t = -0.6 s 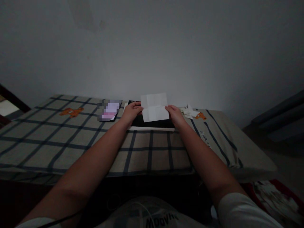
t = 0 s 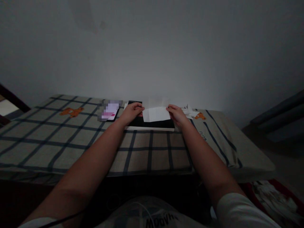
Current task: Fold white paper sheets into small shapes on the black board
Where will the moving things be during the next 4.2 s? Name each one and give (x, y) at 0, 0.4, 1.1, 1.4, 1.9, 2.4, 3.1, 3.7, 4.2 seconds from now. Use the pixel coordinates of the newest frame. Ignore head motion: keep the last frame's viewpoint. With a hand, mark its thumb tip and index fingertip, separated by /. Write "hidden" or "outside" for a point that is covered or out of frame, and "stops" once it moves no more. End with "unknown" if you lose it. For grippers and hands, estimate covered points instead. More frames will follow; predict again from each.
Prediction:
white paper sheet: (155, 109) (155, 114) (155, 117) (150, 126) (149, 127) (149, 126) (156, 120) stops
left hand: (145, 109)/(144, 108) (144, 109)/(145, 110) (145, 113)/(147, 111) (151, 116)/(151, 119) (153, 117)/(152, 120) (152, 117)/(151, 119) (148, 119)/(149, 119) (148, 119)/(147, 120) (147, 117)/(146, 118)
right hand: (165, 109)/(166, 107) (166, 108)/(165, 109) (163, 112)/(163, 107) (157, 117)/(155, 111) (154, 117)/(153, 117) (156, 114)/(155, 115) (162, 111)/(162, 112) (162, 110)/(162, 112) (164, 109)/(164, 111)

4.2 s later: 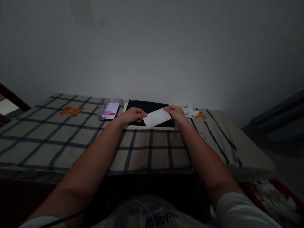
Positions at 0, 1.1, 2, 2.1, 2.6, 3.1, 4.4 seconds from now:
white paper sheet: (157, 118) (153, 115) (154, 110) (156, 110) (154, 110) (153, 109) (153, 112)
left hand: (147, 116)/(147, 117) (150, 111)/(149, 113) (149, 108)/(148, 109) (148, 107)/(147, 107) (148, 108)/(146, 106) (142, 107)/(142, 105) (145, 110)/(143, 110)
right hand: (164, 109)/(164, 110) (163, 105)/(161, 107) (158, 109)/(161, 113) (159, 109)/(162, 113) (159, 110)/(162, 114) (164, 108)/(165, 110) (163, 112)/(164, 112)

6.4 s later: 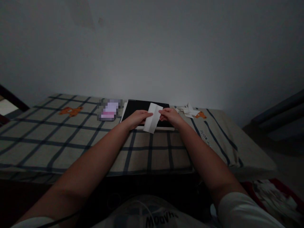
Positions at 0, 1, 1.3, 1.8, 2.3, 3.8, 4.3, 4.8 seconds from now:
white paper sheet: (153, 118) (154, 117) (153, 113) (156, 110) (158, 108) (151, 117) (152, 116) (154, 112)
left hand: (154, 114)/(154, 116) (152, 116)/(150, 117) (150, 113)/(148, 114) (152, 115)/(150, 118) (152, 118)/(151, 118) (148, 106)/(149, 109) (147, 106)/(147, 109) (150, 111)/(149, 112)
right hand: (157, 111)/(160, 115) (159, 108)/(161, 113) (157, 112)/(159, 116) (158, 110)/(161, 114) (161, 109)/(162, 112) (155, 117)/(157, 119) (155, 115)/(158, 119) (157, 112)/(160, 116)

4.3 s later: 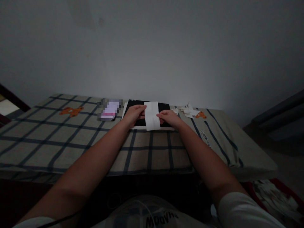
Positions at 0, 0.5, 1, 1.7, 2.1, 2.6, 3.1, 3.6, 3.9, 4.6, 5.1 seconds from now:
white paper sheet: (152, 116) (154, 112) (153, 111) (155, 114) (156, 112) (151, 111) (153, 111) (151, 111) (154, 111) (154, 115) (153, 122)
left hand: (147, 107)/(147, 109) (150, 111)/(150, 112) (149, 111)/(146, 111) (157, 116)/(154, 109) (157, 116)/(157, 110) (145, 108)/(145, 109) (145, 109)/(145, 110) (144, 111)/(144, 110) (146, 114)/(147, 112) (147, 115)/(147, 108) (150, 117)/(151, 116)
right hand: (155, 115)/(158, 119) (157, 112)/(160, 116) (157, 112)/(158, 113) (156, 112)/(157, 114) (156, 111)/(157, 112) (159, 110)/(162, 112) (163, 110)/(165, 112) (161, 112)/(162, 106) (164, 110)/(163, 110) (162, 112)/(161, 110) (157, 116)/(156, 115)

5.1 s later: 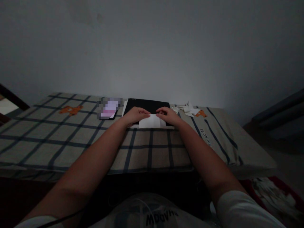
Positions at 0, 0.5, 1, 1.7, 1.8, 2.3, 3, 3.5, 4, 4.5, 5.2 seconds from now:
left hand: (150, 116)/(151, 115) (151, 115)/(151, 115) (148, 113)/(149, 110) (148, 113)/(148, 105) (148, 112)/(148, 104) (146, 111)/(146, 105) (150, 116)/(149, 105) (151, 118)/(152, 106) (149, 118)/(147, 111) (147, 118)/(149, 112) (145, 116)/(148, 111)
right hand: (157, 115)/(156, 113) (157, 116)/(157, 118) (158, 117)/(159, 120) (157, 114)/(156, 116) (157, 114)/(157, 115) (155, 116)/(157, 120) (153, 117)/(157, 120) (155, 119)/(152, 117) (155, 119)/(154, 118) (157, 118)/(155, 114) (159, 118)/(158, 114)

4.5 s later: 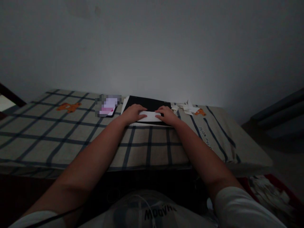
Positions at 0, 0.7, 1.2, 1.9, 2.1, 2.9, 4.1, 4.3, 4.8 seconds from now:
left hand: (146, 116)/(148, 110) (144, 114)/(147, 109) (145, 114)/(144, 114) (148, 122)/(149, 112) (147, 123)/(149, 113) (146, 121)/(148, 113) (145, 118)/(146, 116) stops
right hand: (156, 116)/(155, 112) (158, 116)/(157, 112) (159, 114)/(158, 113) (160, 114)/(160, 115) (159, 114)/(160, 114) (150, 118)/(156, 113) (157, 120)/(154, 118) stops

